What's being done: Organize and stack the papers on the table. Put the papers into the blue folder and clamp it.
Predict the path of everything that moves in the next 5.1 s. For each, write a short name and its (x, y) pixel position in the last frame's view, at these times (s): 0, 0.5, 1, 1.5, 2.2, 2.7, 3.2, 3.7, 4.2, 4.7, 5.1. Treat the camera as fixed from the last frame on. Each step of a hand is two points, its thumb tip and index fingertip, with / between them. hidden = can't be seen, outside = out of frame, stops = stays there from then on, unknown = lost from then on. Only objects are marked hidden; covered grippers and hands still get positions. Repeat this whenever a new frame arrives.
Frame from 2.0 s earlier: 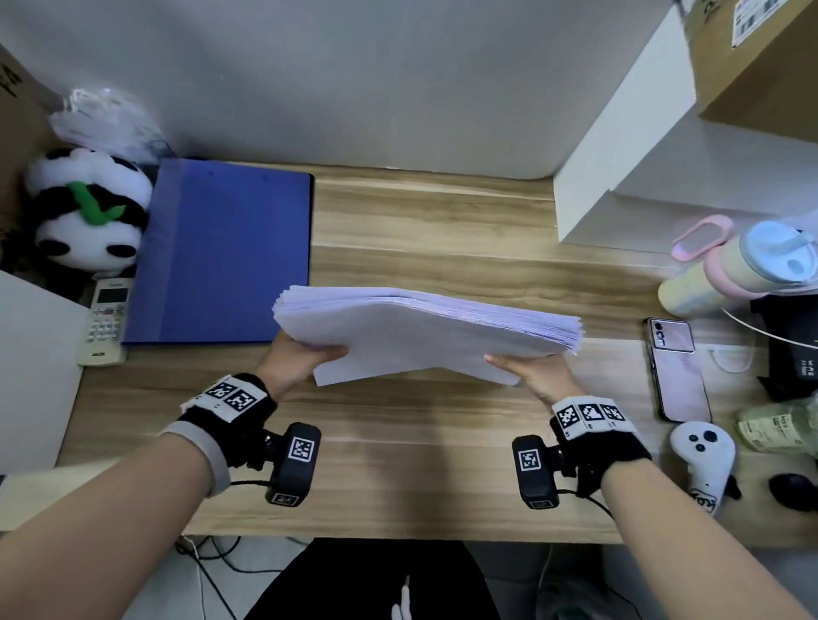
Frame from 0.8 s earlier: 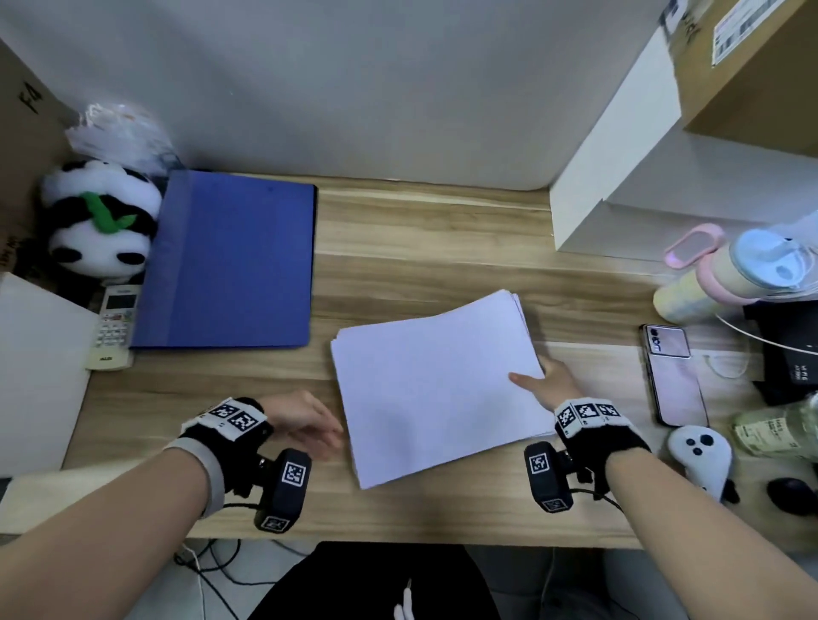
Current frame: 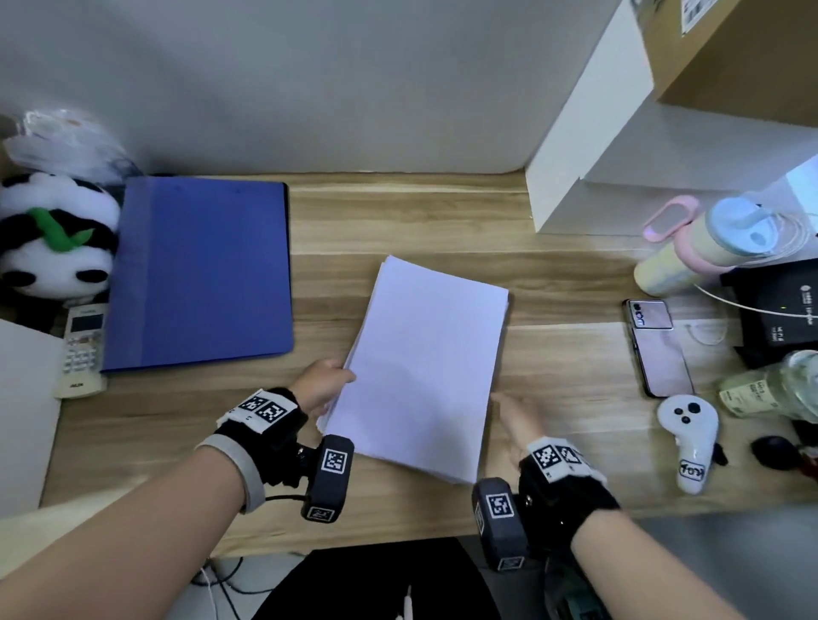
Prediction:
stack of white paper: (422, 368) (424, 370) (421, 370) (429, 370) (557, 340) (563, 327) stops
blue folder: (201, 271) (201, 271) (201, 271) (201, 271) (201, 271) (201, 271) (201, 271) (208, 266) (300, 280) (443, 343) (450, 354)
left hand: (351, 382)/(359, 381) (370, 370)/(358, 369) (358, 326)/(364, 330) (373, 378)/(375, 385) (516, 362)/(521, 356) (434, 329)/(442, 325) (193, 321)/(210, 311) (145, 302)/(121, 317) (230, 329)/(229, 322) (389, 384)/(374, 384) (394, 343)/(391, 360)
right hand: (478, 396)/(481, 409) (485, 378)/(485, 390) (489, 346)/(482, 353) (484, 393)/(484, 380) (621, 359)/(622, 348) (562, 311)/(541, 308) (334, 324)/(334, 328) (291, 324)/(287, 318) (371, 303)/(382, 285) (507, 342)/(515, 319) (524, 327)/(509, 329)

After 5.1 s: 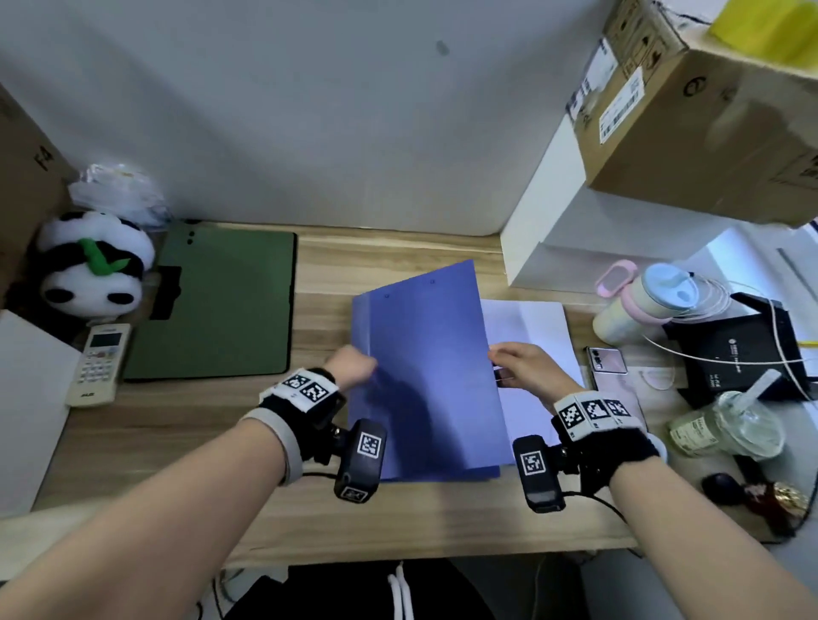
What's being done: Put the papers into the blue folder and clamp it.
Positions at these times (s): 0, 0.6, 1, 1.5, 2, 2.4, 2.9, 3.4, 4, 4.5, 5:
stack of white paper: (534, 364) (534, 364) (534, 364) (534, 364) (534, 364) (534, 364) (534, 364) (534, 364) (534, 364) (526, 379) (528, 357)
blue folder: (428, 377) (343, 397) (335, 388) (330, 385) (325, 370) (319, 377) (320, 379) (337, 376) stops
left hand: (381, 366)/(377, 383) (247, 299)/(256, 242) (199, 345)/(180, 309) (220, 313)/(218, 319) (222, 305)/(204, 303) (203, 310)/(202, 308) (245, 307)/(246, 291) (431, 362)/(442, 359) (489, 365)/(471, 348) (492, 363)/(474, 347) (496, 356)/(473, 341)
right hand: (491, 356)/(479, 358) (323, 335)/(308, 339) (350, 354)/(342, 360) (283, 279)/(279, 280) (250, 293)/(259, 300) (315, 286)/(296, 282) (437, 335)/(422, 327) (563, 381)/(571, 370) (574, 379)/(566, 375) (581, 373)/(573, 367) (610, 351)/(601, 342)

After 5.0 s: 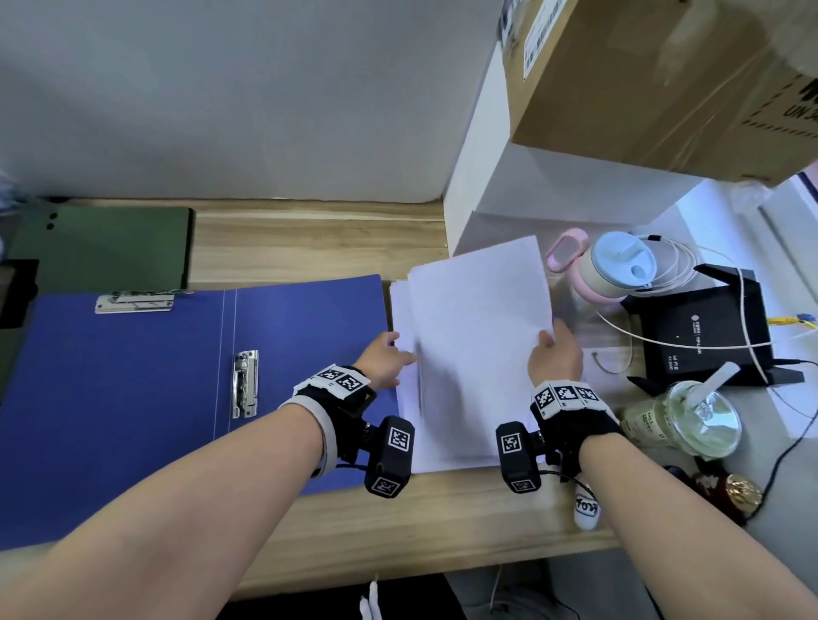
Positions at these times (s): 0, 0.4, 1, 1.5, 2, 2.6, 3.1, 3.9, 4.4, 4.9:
sheaf of white sheets: (483, 345) (423, 265) (273, 268) (143, 387) (114, 426) (110, 411) (109, 409) (100, 416) (107, 404) (107, 404)
left hand: (416, 353)/(397, 332) (354, 306)/(359, 289) (224, 302)/(227, 287) (90, 392)/(117, 377) (54, 364)/(72, 365) (53, 349)/(67, 353) (59, 348)/(70, 360) (63, 347)/(65, 354) (29, 335)/(27, 320) (253, 356)/(264, 349)
right hand: (551, 339)/(544, 328) (486, 268)/(485, 255) (314, 281)/(317, 271) (230, 310)/(226, 308) (202, 337)/(207, 353) (202, 308)/(215, 303) (157, 267)/(164, 279) (96, 303)/(121, 293) (241, 278)/(232, 288) (403, 360)/(401, 362)

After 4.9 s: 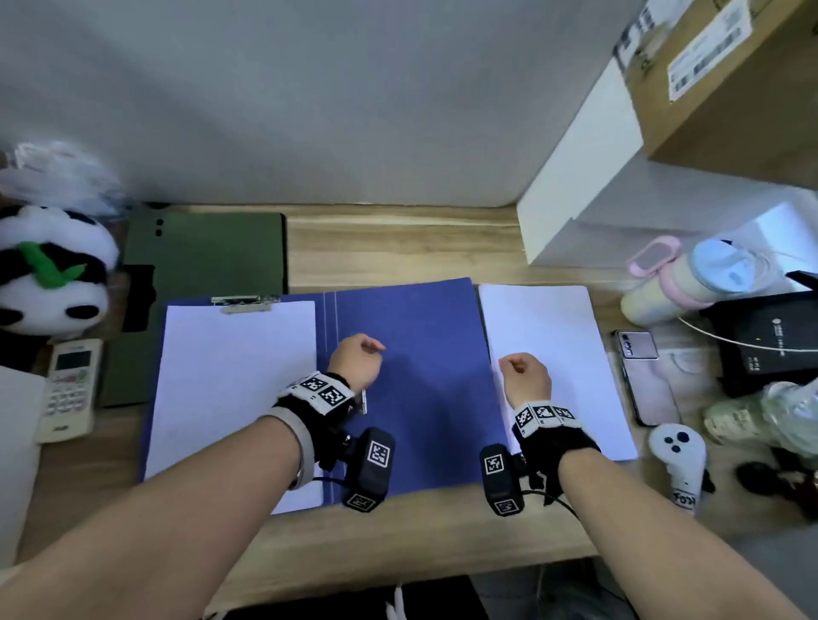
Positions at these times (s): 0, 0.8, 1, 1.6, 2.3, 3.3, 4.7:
sheaf of white sheets: hidden hidden hidden hidden (584, 341) (480, 343) (432, 387)
left hand: (372, 359)/(388, 353) (512, 370)/(512, 360) (511, 369)/(514, 359) (512, 372)/(515, 361) (529, 355)/(493, 334) (407, 333)/(425, 325) (357, 411)/(345, 412)
right hand: (506, 362)/(501, 364) (608, 378)/(599, 378) (613, 375)/(598, 371) (619, 374)/(622, 380) (657, 345)/(646, 334) (510, 317)/(500, 311) (485, 375)/(483, 370)

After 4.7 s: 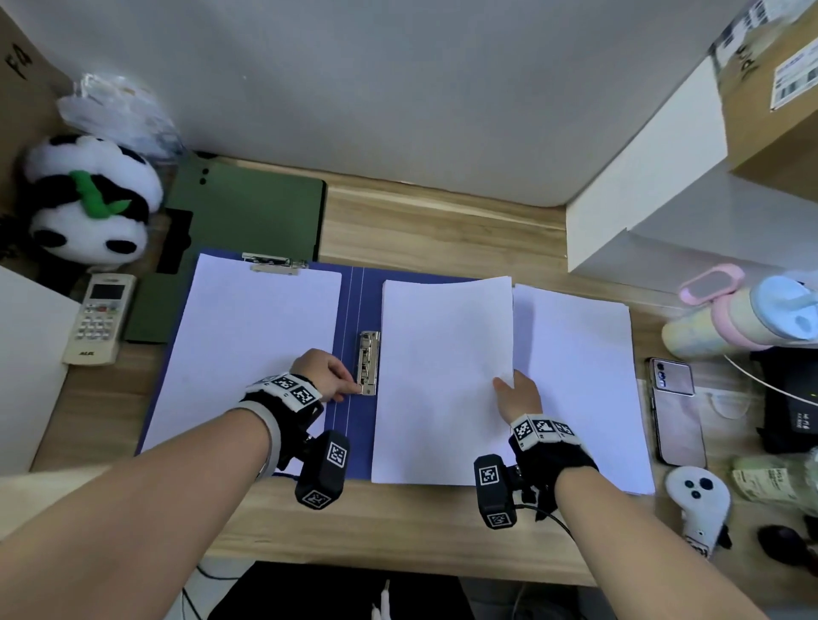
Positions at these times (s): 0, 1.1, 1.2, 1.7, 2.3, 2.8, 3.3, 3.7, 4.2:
sheaf of white sheets: (444, 381) (443, 380) (443, 381) (436, 379) (430, 373) stops
left hand: (364, 391)/(352, 389) (370, 326)/(371, 325) (370, 318)/(371, 319) (368, 311)/(372, 317) (369, 307)/(370, 325) (369, 370)/(345, 380) (370, 390)/(345, 396) (289, 347)/(299, 365) (205, 351)/(176, 365)
right hand: (499, 379)/(499, 373) (502, 382)/(498, 374) (503, 383)/(497, 375) (493, 378)/(496, 376) (490, 375)/(497, 365) (492, 375)/(499, 363) (492, 375)/(503, 367) (464, 372)/(447, 355) (322, 387)/(325, 384)

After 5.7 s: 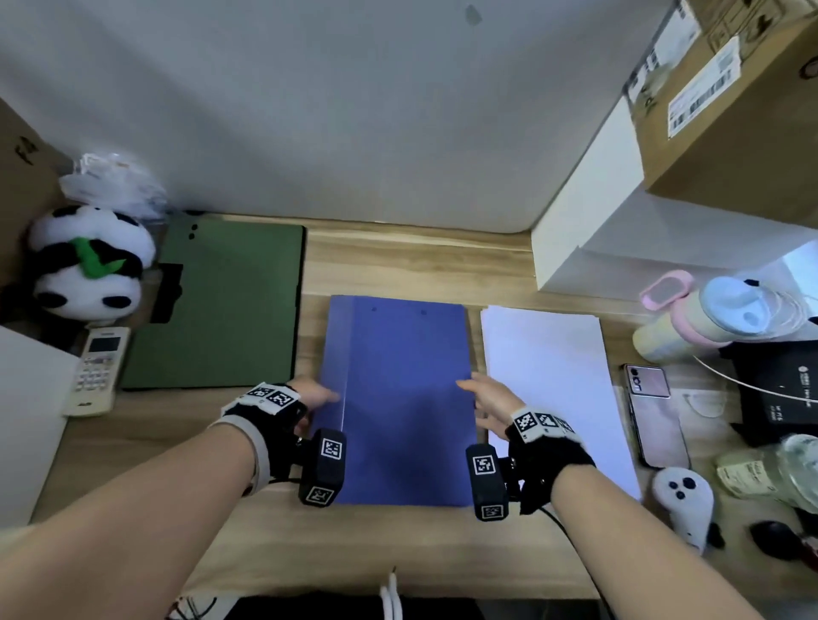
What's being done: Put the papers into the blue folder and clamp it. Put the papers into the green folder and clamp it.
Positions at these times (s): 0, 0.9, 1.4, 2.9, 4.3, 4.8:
blue folder: (396, 399) (383, 271) (349, 265) stops
green folder with black inside: (222, 303) (222, 303) (222, 303) (314, 326) (314, 384) (318, 372)
left hand: (336, 399)/(331, 406) (334, 309)/(332, 316) (256, 313)/(269, 306) (261, 362)/(253, 353) (221, 301)/(189, 230) (322, 350)/(326, 331)
right hand: (460, 388)/(454, 377) (437, 293)/(456, 287) (364, 306)/(347, 302) (394, 343)/(405, 332) (351, 355)/(346, 357) (473, 383)/(456, 377)

